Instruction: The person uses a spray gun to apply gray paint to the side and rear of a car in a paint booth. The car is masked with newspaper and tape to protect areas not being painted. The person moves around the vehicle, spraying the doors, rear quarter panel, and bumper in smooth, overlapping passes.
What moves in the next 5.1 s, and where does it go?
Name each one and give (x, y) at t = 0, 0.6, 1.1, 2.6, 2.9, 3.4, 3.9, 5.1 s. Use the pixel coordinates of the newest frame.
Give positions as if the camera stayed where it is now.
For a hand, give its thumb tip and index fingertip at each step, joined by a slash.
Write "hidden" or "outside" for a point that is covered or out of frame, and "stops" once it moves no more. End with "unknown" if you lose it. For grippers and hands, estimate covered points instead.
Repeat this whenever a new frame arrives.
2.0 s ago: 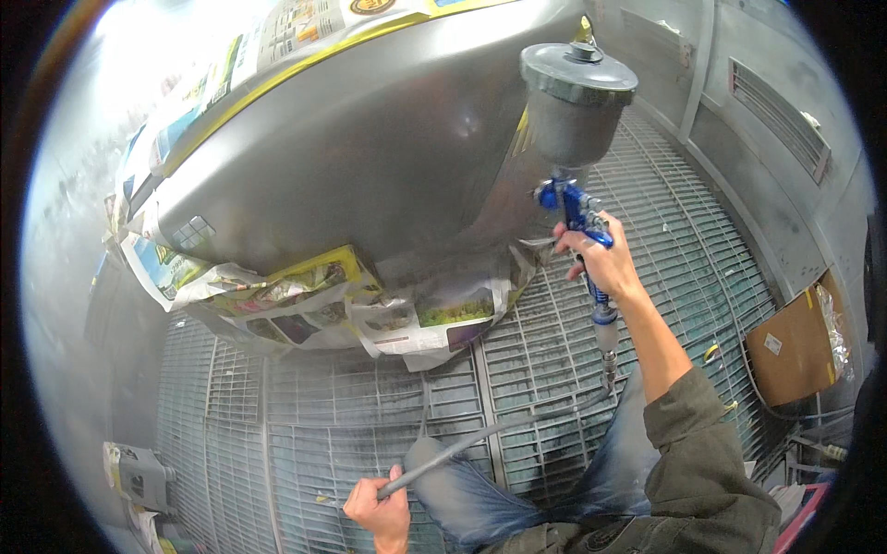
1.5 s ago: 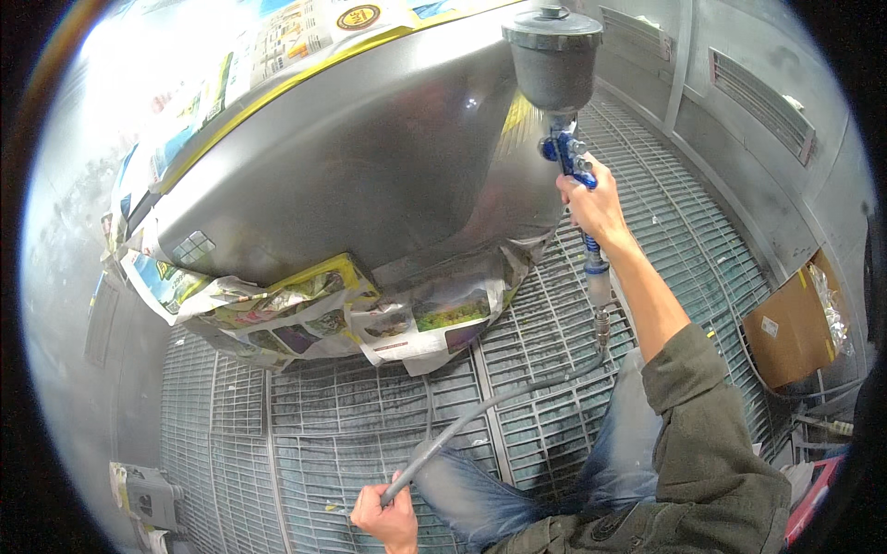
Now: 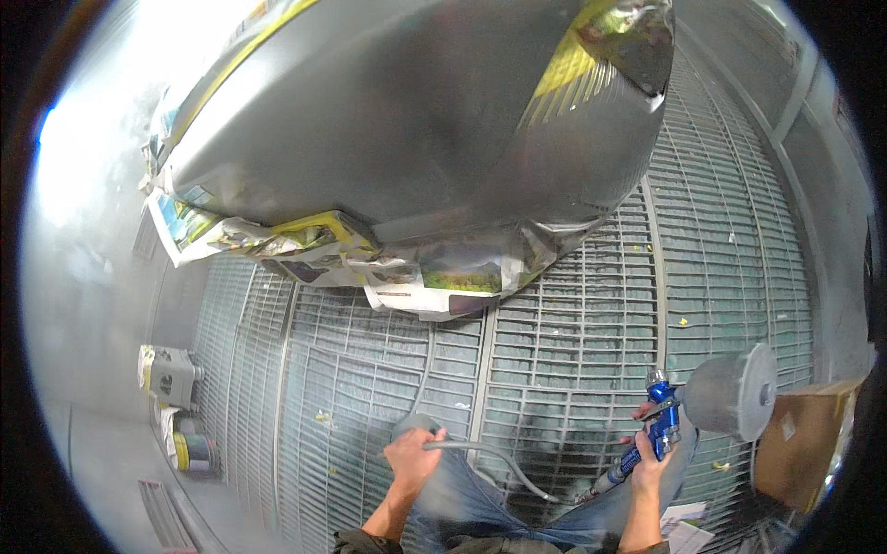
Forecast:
blue spray gun with gray cup: (682, 402) (736, 441) hidden (77, 378) (82, 377) (96, 316) (76, 233) (93, 252)
gray air hose: (485, 449) (431, 527) (309, 543) (174, 465) (144, 454) (154, 437) (130, 338) (150, 316)
left hand: (443, 433)/(428, 443) (367, 516)/(355, 523) (251, 510)/(245, 516) (159, 468)/(160, 473) (141, 454)/(141, 458) (149, 448)/(148, 451) (125, 351)/(125, 360) (141, 334)/(144, 332)
right hand: (639, 434)/(656, 405) (682, 481)/(701, 462) unknown

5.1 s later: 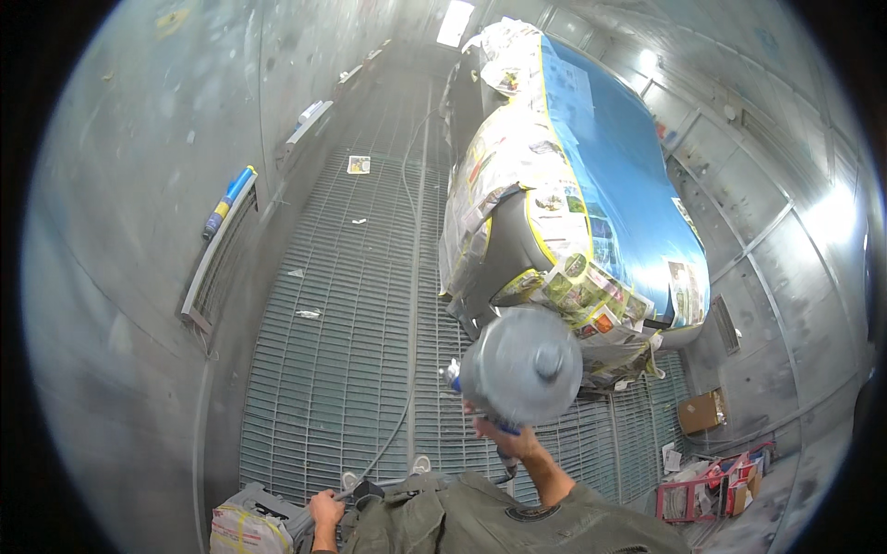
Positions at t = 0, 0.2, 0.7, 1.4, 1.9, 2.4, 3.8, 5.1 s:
blue spray gun with gray cup: (506, 374) (492, 431) (473, 443) (372, 462) (306, 367) (330, 230) (371, 128) (436, 135)
gray air hose: (374, 464) (377, 463) (371, 469) (397, 194) (408, 189) (415, 325) (404, 177) (345, 157)
left hand: (339, 500)/(336, 496) (341, 507)/(336, 503) (341, 512)/(334, 507) (310, 511)/(301, 506) (297, 467)/(291, 465) (277, 370)/(271, 370) (298, 245)/(293, 248) (339, 163)/(342, 167)
right hand: (477, 424)/(474, 408) (476, 452)/(475, 438) (458, 460)/(457, 442) (389, 462)/(382, 427) (333, 383)/(321, 339) (351, 254)/(354, 219) (378, 135)/(386, 124) (417, 142)/(418, 139)

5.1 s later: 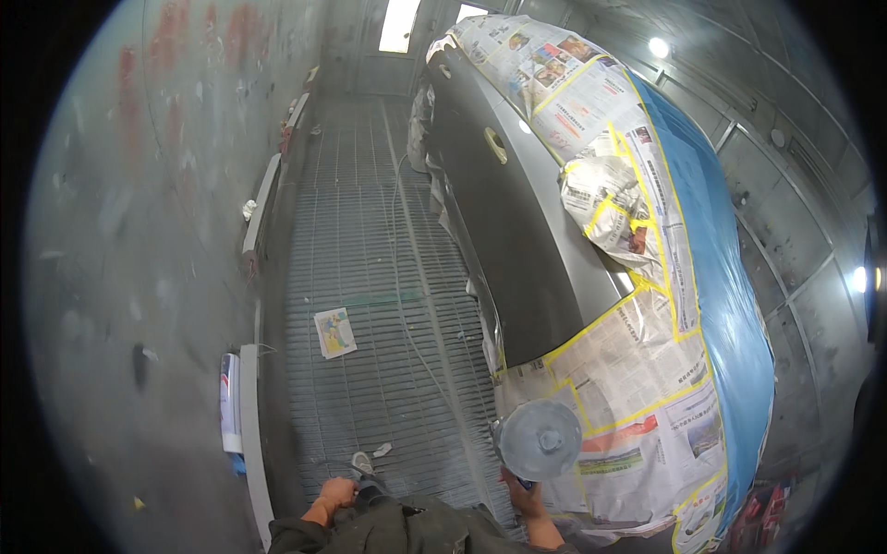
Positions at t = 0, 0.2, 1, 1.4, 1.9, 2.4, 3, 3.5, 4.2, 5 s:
blue spray gun with gray cup: (532, 445) (507, 450) (576, 478) (560, 472) (503, 398) (392, 261) (379, 103) (371, 84) (362, 66) (378, 56)
gray air hose: (346, 467) (417, 353) (358, 535) (359, 528) (364, 451) (318, 352) (409, 246) (398, 231) (314, 124) (329, 98)
left hand: (352, 498)/(355, 492) (348, 495)/(349, 489) (354, 541)/(352, 533) (357, 531)/(352, 526) (341, 440)/(334, 441) (291, 340)/(295, 340) (286, 210)/(287, 211) (303, 150)/(302, 151) (311, 120)/(308, 120) (329, 97)/(327, 97)
right hand: (503, 476)/(502, 470) (488, 477)/(492, 462) (542, 499)/(555, 459) (529, 489)/(540, 452) (473, 419)/(486, 389) (388, 268)/(401, 244) (383, 122)/(393, 109) (365, 104)/(383, 90) (360, 80)/(371, 67) (376, 65)/(385, 61)

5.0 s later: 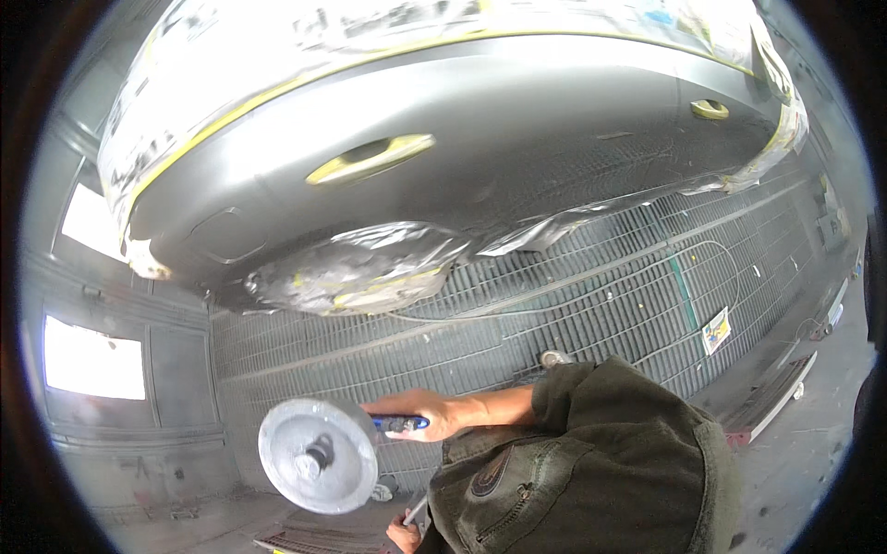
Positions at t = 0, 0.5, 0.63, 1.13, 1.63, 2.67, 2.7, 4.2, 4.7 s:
blue spray gun with gray cup: (337, 443) (224, 445) (199, 428) (155, 352) (197, 482) (176, 472) (175, 471) (148, 476) (147, 476)
gray air hose: (417, 510) (332, 492) (297, 483) (417, 392) (236, 389) (218, 392) (219, 390) (168, 413) (167, 412)
left hand: (415, 512)/(411, 515) (321, 495)/(320, 498) (294, 483)/(293, 485) (224, 411)/(223, 411) (212, 374)/(212, 371) (205, 373)/(206, 370) (206, 371)/(207, 369) (164, 456)/(172, 462) (162, 456)/(169, 461)
right hand: (394, 437)/(356, 406) (247, 443)/(230, 414) (221, 427)/(205, 403) (173, 363)/(164, 338) (190, 457)/(195, 459) (176, 482)/(182, 494) (175, 480)/(181, 492) (146, 460)/(150, 461) (145, 459)/(149, 461)

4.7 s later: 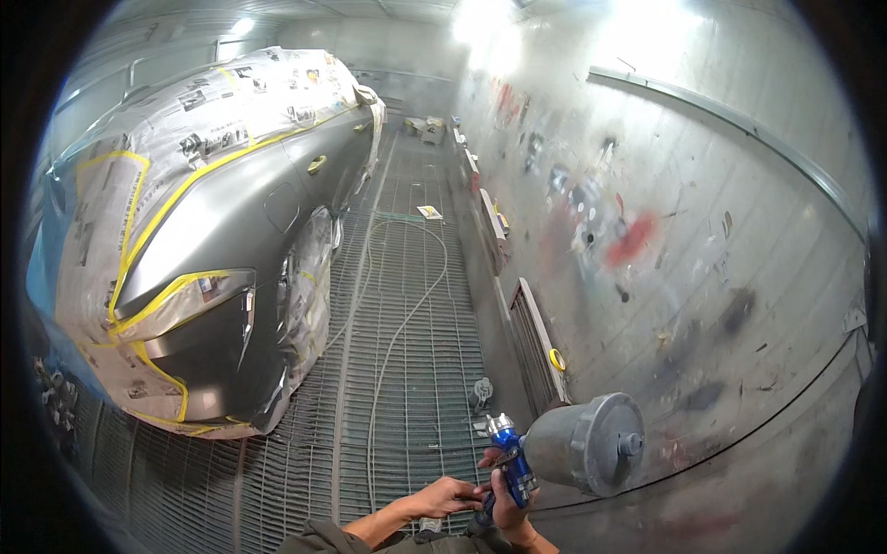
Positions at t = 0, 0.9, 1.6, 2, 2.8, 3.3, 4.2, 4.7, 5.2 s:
blue spray gun with gray cup: (534, 445) (531, 449) (531, 443) (562, 428) (538, 345) (492, 306) (456, 308) (447, 334) (456, 335)
gray air hose: (374, 415) (376, 421) (379, 426) (388, 434) (369, 539) (388, 481) (387, 425) (379, 413) (380, 414)
left hand: (479, 507)/(485, 498) (481, 510)/(484, 507) (478, 501)/(479, 498) (455, 514)/(458, 503) (349, 551)/outside (352, 496)/(342, 501) (357, 437)/(353, 443) (357, 409)/(352, 416) (360, 409)/(353, 417)
right hand: (496, 470)/(495, 453) (493, 474)/(490, 464) (493, 466)/(488, 458) (519, 449)/(515, 435) (506, 371)/(504, 359) (475, 322)/(472, 314) (444, 316)/(443, 313) (439, 343)/(436, 340) (447, 344)/(444, 339)

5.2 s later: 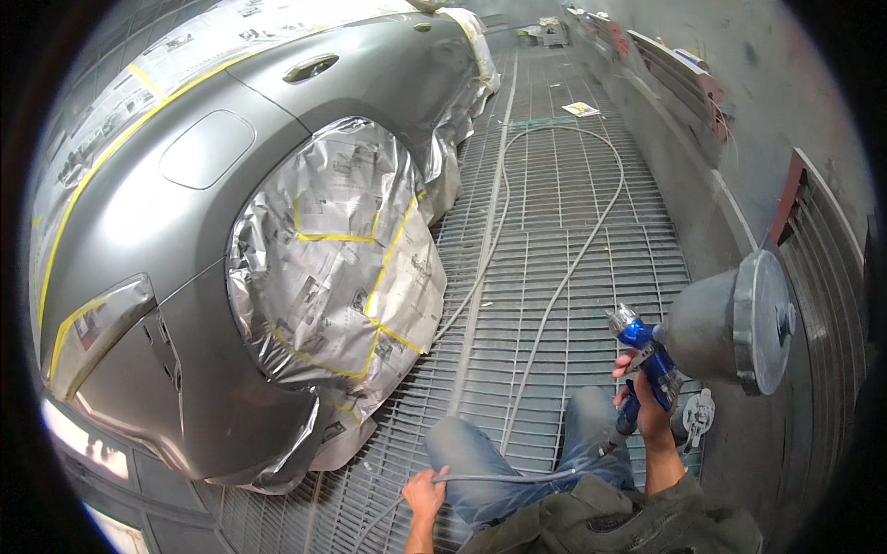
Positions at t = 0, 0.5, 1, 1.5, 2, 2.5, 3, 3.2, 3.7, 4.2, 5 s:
blue spray gun with gray cup: (665, 339) (708, 291) (709, 292) (684, 311) (663, 326) (644, 310) (659, 272) (664, 291) (662, 328) (653, 369) (645, 371)
gray air hose: (488, 478) (512, 465) (512, 463) (514, 467) (509, 474) (507, 465) (510, 455) (512, 460) (510, 469) stops
left hand: (448, 470)/(435, 481) (473, 454)/(460, 468) (471, 450)/(460, 465) (469, 453)/(458, 468) (473, 456)/(462, 469) (475, 445)/(462, 459) (469, 438)/(458, 452) (468, 441)/(457, 454) (466, 451)/(454, 464) stops
right hand: (638, 370)/(631, 352) (686, 335)/(671, 316) (689, 330)/(675, 315) (664, 349)/(654, 335) (638, 369)/(637, 355) (623, 354)/(627, 336) (637, 318)/(637, 300) (639, 335)/(639, 316) (636, 369)/(631, 353) (620, 401)/(620, 384) (619, 400)/(617, 389)

